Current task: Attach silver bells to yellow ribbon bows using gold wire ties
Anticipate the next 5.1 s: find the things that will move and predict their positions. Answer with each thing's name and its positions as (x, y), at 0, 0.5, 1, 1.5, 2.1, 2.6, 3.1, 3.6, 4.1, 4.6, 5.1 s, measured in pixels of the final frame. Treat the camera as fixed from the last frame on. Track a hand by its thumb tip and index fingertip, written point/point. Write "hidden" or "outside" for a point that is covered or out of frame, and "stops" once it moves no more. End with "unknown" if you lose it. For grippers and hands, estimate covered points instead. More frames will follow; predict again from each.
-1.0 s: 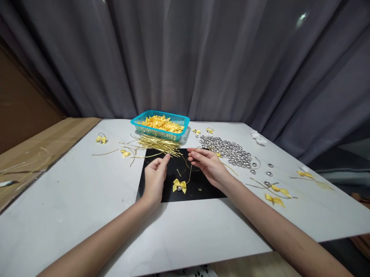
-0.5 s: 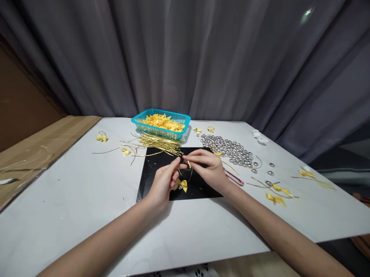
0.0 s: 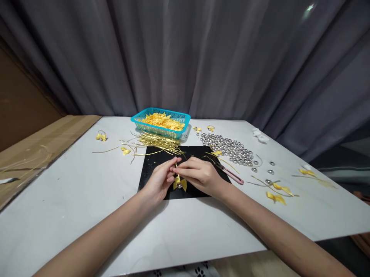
left hand: (177, 157)/(180, 160) (169, 150)/(170, 148) (169, 150)/(165, 156) (170, 150)/(166, 152) (170, 149)/(166, 152) (174, 153)/(174, 150) (170, 150)/(167, 156) (164, 151)/(163, 152) (177, 156)/(179, 150) (177, 153)/(167, 156) (181, 165)/(174, 151)
right hand: (182, 174)/(171, 172) (182, 163)/(177, 167) (185, 158)/(180, 161) (187, 157)/(182, 160) (189, 155)/(183, 157) (192, 152)/(187, 153) (192, 153)/(186, 154) (191, 153)/(185, 154) (195, 148)/(190, 148) (185, 160)/(182, 165) (186, 159)/(180, 162)

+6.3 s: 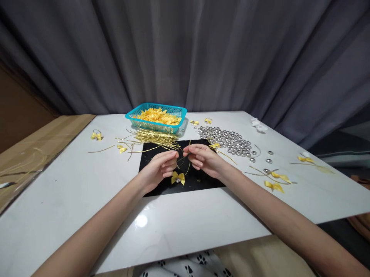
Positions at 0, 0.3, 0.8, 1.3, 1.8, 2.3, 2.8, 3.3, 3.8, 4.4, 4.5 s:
left hand: (179, 152)/(177, 159) (178, 148)/(177, 158) (180, 151)/(174, 159) (183, 155)/(180, 163) (183, 156)/(181, 164) (184, 157)/(183, 164) (184, 155)/(180, 165) (182, 155)/(181, 161) stops
right hand: (188, 149)/(183, 151) (186, 150)/(180, 150) (186, 148)/(183, 152) (182, 154)/(184, 158) (181, 157)/(178, 149) (181, 160)/(181, 157) stops

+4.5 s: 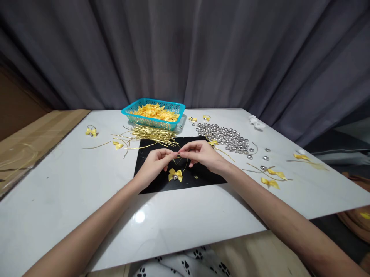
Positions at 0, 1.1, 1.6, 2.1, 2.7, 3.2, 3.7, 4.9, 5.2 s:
yellow bow with silver bell and gold tie: (175, 175) (175, 175) (175, 176) (175, 175) (176, 172) (176, 162) (176, 159) stops
left hand: (182, 153)/(178, 159) (182, 157)/(179, 163) (181, 159)/(179, 164) (181, 156)/(179, 160) (178, 170)/(176, 172) (180, 157)/(176, 159) (178, 162)/(177, 156) (177, 160)/(174, 154) (180, 161)/(178, 157)
right hand: (178, 154)/(178, 153) (178, 159)/(178, 161) (179, 159)/(178, 160) (179, 157)/(182, 158) (184, 157)/(187, 158) (178, 164)/(180, 164) (178, 159)/(180, 161) stops

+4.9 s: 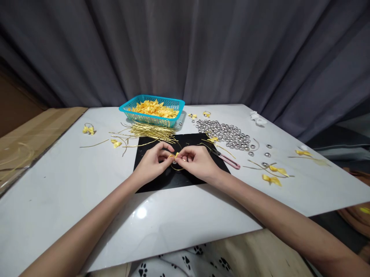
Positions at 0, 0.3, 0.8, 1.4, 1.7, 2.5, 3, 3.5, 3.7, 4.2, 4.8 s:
left hand: (177, 158)/(173, 152) (179, 159)/(177, 155) (178, 155)/(175, 154) (178, 158)/(171, 152) (177, 157)/(168, 150) (175, 155)/(166, 150) (176, 154)/(166, 150) (176, 154)/(164, 150) stops
right hand: (177, 159)/(176, 161) (179, 157)/(177, 159) (178, 158)/(177, 159) (176, 156)/(177, 158) (176, 156)/(177, 158) (180, 156)/(178, 159) (180, 155)/(177, 155) (180, 155)/(178, 157) (179, 155)/(178, 154) (179, 157)/(175, 157) (181, 155)/(178, 155)

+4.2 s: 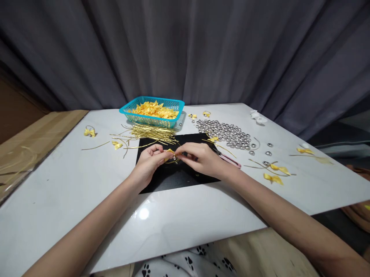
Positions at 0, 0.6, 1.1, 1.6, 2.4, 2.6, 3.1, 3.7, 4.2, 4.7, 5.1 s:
left hand: (175, 153)/(163, 151) (175, 152)/(162, 152) (172, 150)/(159, 154) (174, 151)/(159, 153) (175, 155)/(162, 153) (176, 156)/(163, 154) (177, 156)/(164, 155) (178, 155)/(163, 156) (177, 154)/(164, 155) (176, 153)/(167, 155) (179, 153)/(174, 162)
right hand: (179, 157)/(175, 158) (181, 156)/(178, 156) (172, 157)/(175, 155) (175, 153)/(178, 154) (176, 156)/(176, 158) (176, 159)/(176, 160) (178, 160)/(178, 159) (178, 159)/(179, 160) stops

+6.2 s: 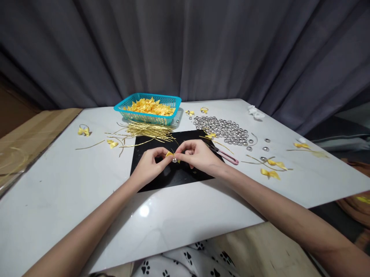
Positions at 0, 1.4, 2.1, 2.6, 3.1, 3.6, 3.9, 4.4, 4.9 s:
yellow bow with silver bell and gold tie: (174, 158) (170, 152) (176, 158) (170, 148) (163, 143) (156, 138) (156, 138) (158, 139) (168, 142)
left hand: (174, 157)/(173, 161) (172, 149)/(167, 157) (177, 157)/(174, 161) (171, 148)/(168, 154) (163, 144)/(159, 150) (154, 141)/(152, 142) (153, 140)/(151, 141) (155, 141)/(153, 143) (168, 142)/(167, 147)
right hand: (173, 156)/(176, 157) (186, 143)/(188, 150) (186, 135)/(190, 145) (176, 161)/(180, 169) (181, 166)/(181, 174) (180, 155)/(179, 156) (189, 145)/(187, 144) (169, 174)/(168, 173) (177, 146)/(174, 148)

